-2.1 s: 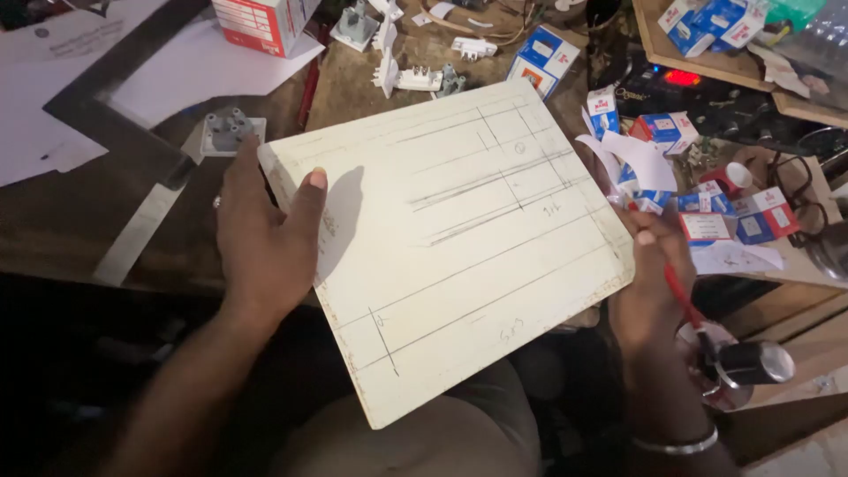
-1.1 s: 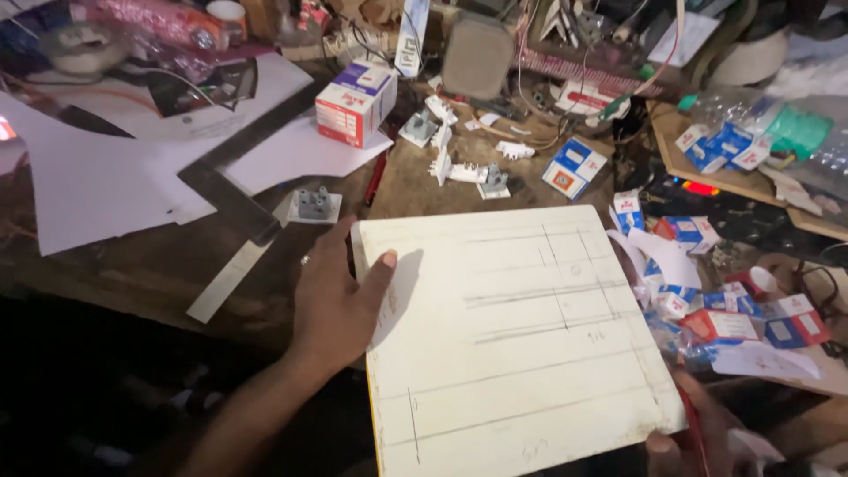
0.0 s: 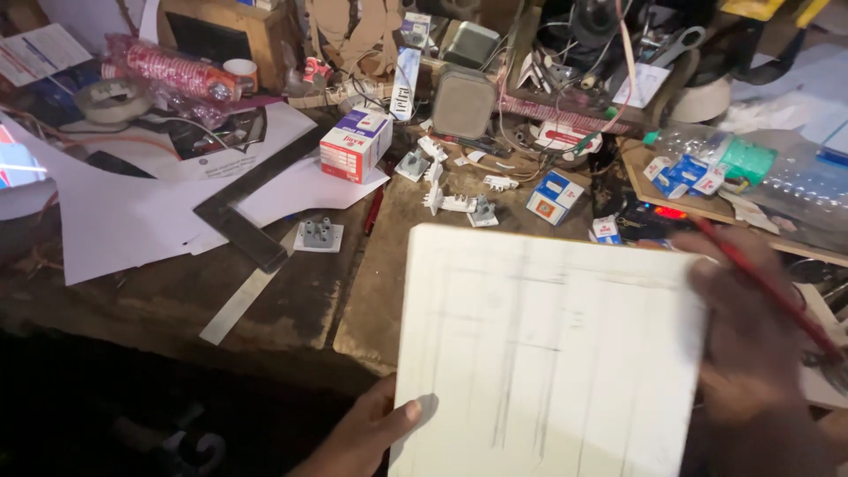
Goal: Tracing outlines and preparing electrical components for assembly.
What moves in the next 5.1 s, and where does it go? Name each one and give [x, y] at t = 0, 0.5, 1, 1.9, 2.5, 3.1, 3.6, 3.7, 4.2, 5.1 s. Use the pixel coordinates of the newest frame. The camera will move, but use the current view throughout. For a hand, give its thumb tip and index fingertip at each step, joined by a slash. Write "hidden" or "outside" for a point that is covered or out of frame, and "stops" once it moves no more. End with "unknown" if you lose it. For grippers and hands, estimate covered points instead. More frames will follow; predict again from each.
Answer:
white marked board with yellow edge: [546, 360] [504, 322] [454, 345] [485, 303] stops
red pencil: [768, 291] [638, 427] [587, 454] [656, 293] [631, 310] [597, 332] [609, 369] [591, 364] [610, 350] [612, 366]
small blue and white carton: [554, 196] [554, 196] [554, 196] [554, 196] [578, 196] [521, 311] [533, 308] [529, 313] [536, 325] [534, 340]
left hand: [420, 394]/[433, 383] [382, 352]/[397, 359] [407, 410]/[408, 404] [468, 424]/[481, 431] [399, 404]/[425, 387] [497, 353]/[547, 277] [503, 340]/[498, 271] [495, 343]/[500, 276] [472, 324]/[502, 286] [501, 339]/[505, 294]
right hand: [711, 266]/[709, 236] [628, 412]/[634, 371] [574, 443]/[577, 408] [614, 286]/[625, 247] [581, 208]/[592, 196] [548, 310]/[529, 281] [538, 341]/[545, 305] [525, 352]/[541, 312] [556, 320]/[546, 302] [556, 337]/[537, 317]

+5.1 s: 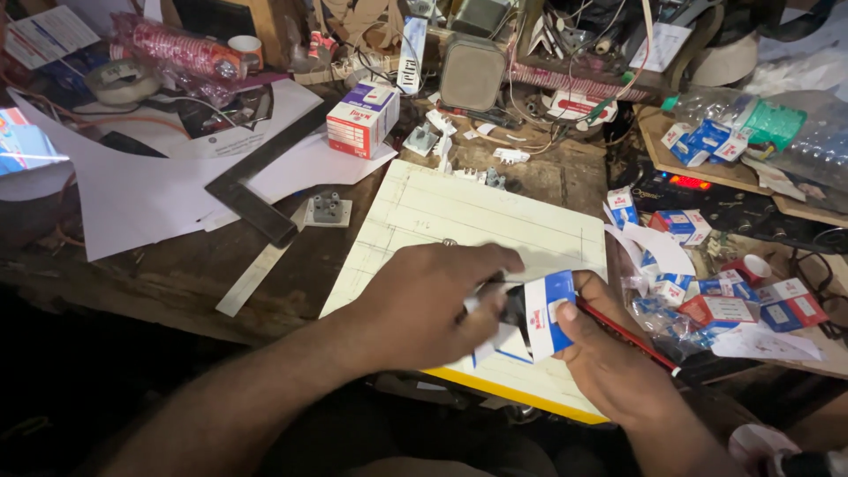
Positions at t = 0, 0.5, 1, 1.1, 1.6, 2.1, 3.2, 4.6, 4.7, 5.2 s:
red pencil: [623, 334] [630, 345] [640, 335] [643, 335] [640, 340] [647, 344] [653, 343] [632, 344] [628, 337] [639, 326]
small blue and white carton: [538, 315] [543, 322] [563, 298] [565, 297] [567, 301] [572, 301] [578, 296] [561, 295] [562, 296] [592, 296]
black and white fan regulator with wires: [511, 310] [517, 314] [535, 295] [536, 295] [538, 300] [541, 298] [547, 294] [530, 275] [529, 277] [536, 274]
left hand: [506, 313]/[510, 266] [507, 307]/[500, 274] [525, 338]/[515, 312] [521, 326]/[511, 314] [518, 322]/[518, 306] [518, 323]/[515, 310] [512, 321]/[512, 308] [514, 325]/[528, 308] [516, 325]/[527, 306] [497, 302]/[502, 281]
right hand: [565, 307]/[546, 286] [575, 312]/[556, 283] [594, 296]/[571, 273] [597, 295]/[576, 277] [594, 300]/[581, 283] [599, 300]/[580, 280] [605, 298]/[587, 268] [574, 319]/[571, 290] [565, 322]/[597, 284] [588, 325]/[620, 287]

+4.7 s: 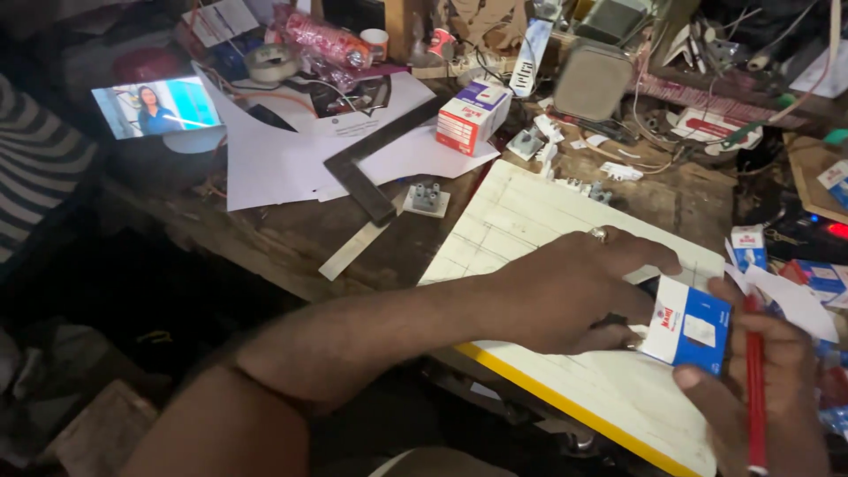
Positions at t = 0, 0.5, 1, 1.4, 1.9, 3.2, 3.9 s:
red pencil: [755, 391] [765, 384] [790, 397] [792, 421] [738, 439] [697, 426] [662, 429]
small blue and white carton: [685, 326] [711, 337] [743, 333] [734, 341] [686, 366] [654, 383] [646, 395]
black and white fan regulator with wires: [644, 299] [659, 297] [578, 242] [548, 246] stops
left hand: [624, 345]/[641, 328] [606, 317]/[616, 296] [560, 254]/[552, 243] [547, 236]/[565, 197] [681, 344]/[711, 320] [667, 360]/[694, 296] [673, 422]/[676, 290]
right hand: [676, 356]/[724, 323] [696, 368]/[747, 334] [724, 364]/[780, 350] [713, 388]/[794, 362] [666, 398]/[736, 362] [618, 413]/[698, 364] [599, 421]/[660, 377]

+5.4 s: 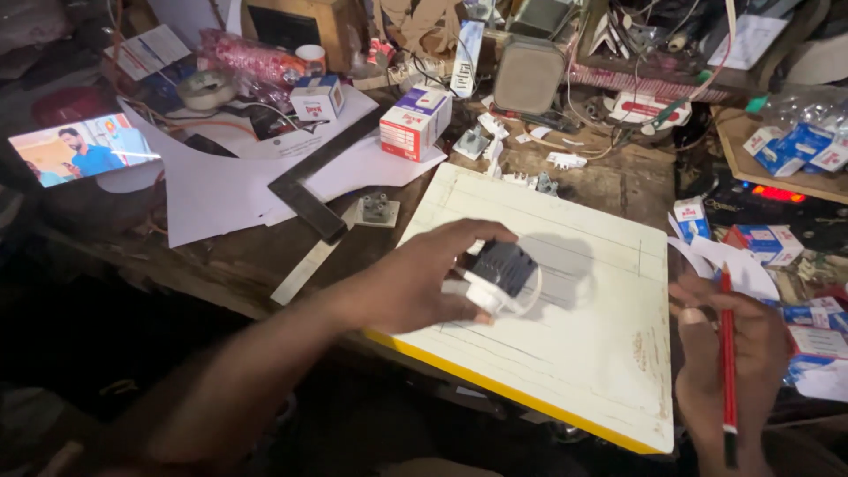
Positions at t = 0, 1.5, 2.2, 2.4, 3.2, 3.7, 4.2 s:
red pencil: [727, 364] [585, 390] [589, 353] [599, 340] [586, 268] [580, 230] [572, 191]
black and white fan regulator with wires: [498, 276] [509, 365] [489, 355] [485, 331] [491, 264] stops
left hand: [487, 323]/[514, 237] [514, 393]/[520, 353] [499, 376]/[487, 356] [488, 349]/[480, 325] [167, 205]/[150, 185] [143, 232]/[132, 224] [67, 234]/[74, 246]
right hand: [686, 311]/[708, 300] [545, 380]/[541, 368] [567, 355]/[560, 336] [580, 345]/[563, 322] unknown

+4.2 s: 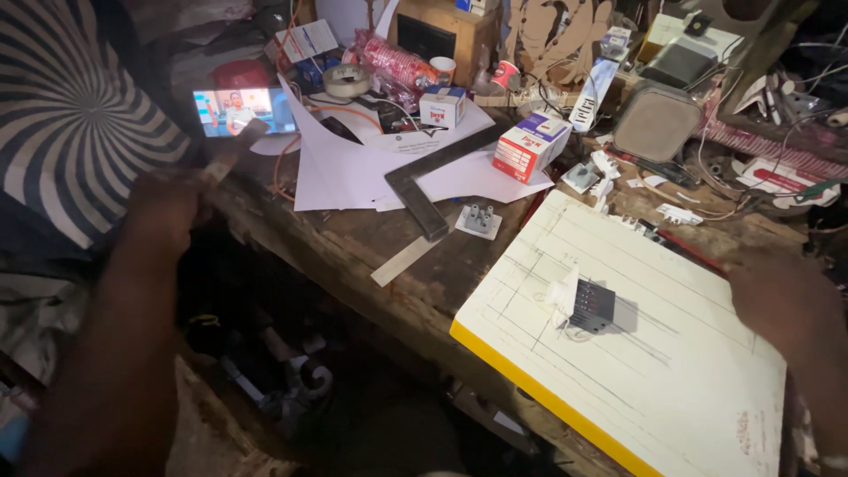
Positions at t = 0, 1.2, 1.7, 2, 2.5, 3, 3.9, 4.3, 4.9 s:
red pencil: [689, 253] [661, 266] stops
black and white fan regulator with wires: [586, 305] [595, 341] [618, 355] [620, 388] [635, 413] [598, 337] [599, 364] [600, 367] [601, 371]
flat steel blade with orange patch: [228, 156] outside [619, 453] [789, 458] [790, 346] [835, 394] [799, 405] [786, 414] [780, 423]
left hand: [218, 178]/[218, 190] [580, 359]/[619, 330] [610, 381]/[644, 349] [598, 412]/[671, 368] [618, 451]/[679, 428] [623, 368]/[608, 330] [635, 348]/[619, 346] [629, 346]/[613, 347] [624, 345]/[611, 351]
right hand: [736, 274]/[730, 270] [760, 441]/[730, 425] [629, 435]/[627, 401] [685, 430]/[689, 418] [707, 375]/[701, 360] [824, 405]/[741, 375] [681, 390]/[671, 375] [674, 389]/[669, 380] [663, 394]/[660, 383]

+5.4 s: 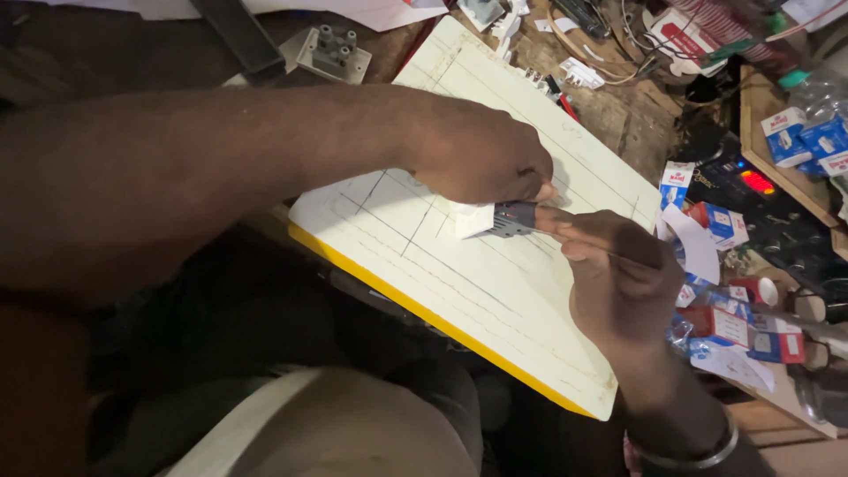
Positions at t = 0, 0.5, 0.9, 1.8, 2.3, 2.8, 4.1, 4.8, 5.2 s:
black and white fan regulator with wires: [498, 219] [497, 217] [497, 220] [494, 216] [492, 217] [494, 217] [493, 213] [549, 215] [540, 226]
flat steel blade with orange patch: [678, 276] [675, 265] [677, 271] [674, 248] [672, 262] [670, 272] [663, 253] [730, 206] [700, 212]
left hand: [548, 194]/[518, 198] [546, 192]/[520, 196] [544, 196]/[518, 202] [545, 195]/[515, 198] [540, 191]/[522, 196] [533, 185]/[527, 194] [532, 183]/[508, 189] [536, 205]/[532, 179] [512, 226]/[531, 185]
right hand: [574, 239]/[569, 235] [562, 242]/[562, 227] [573, 243]/[561, 231] [568, 243]/[560, 230] [553, 242]/[553, 227] [541, 243]/[543, 230] [547, 239]/[549, 230] [680, 196]/[645, 198] [635, 205]/[614, 197]

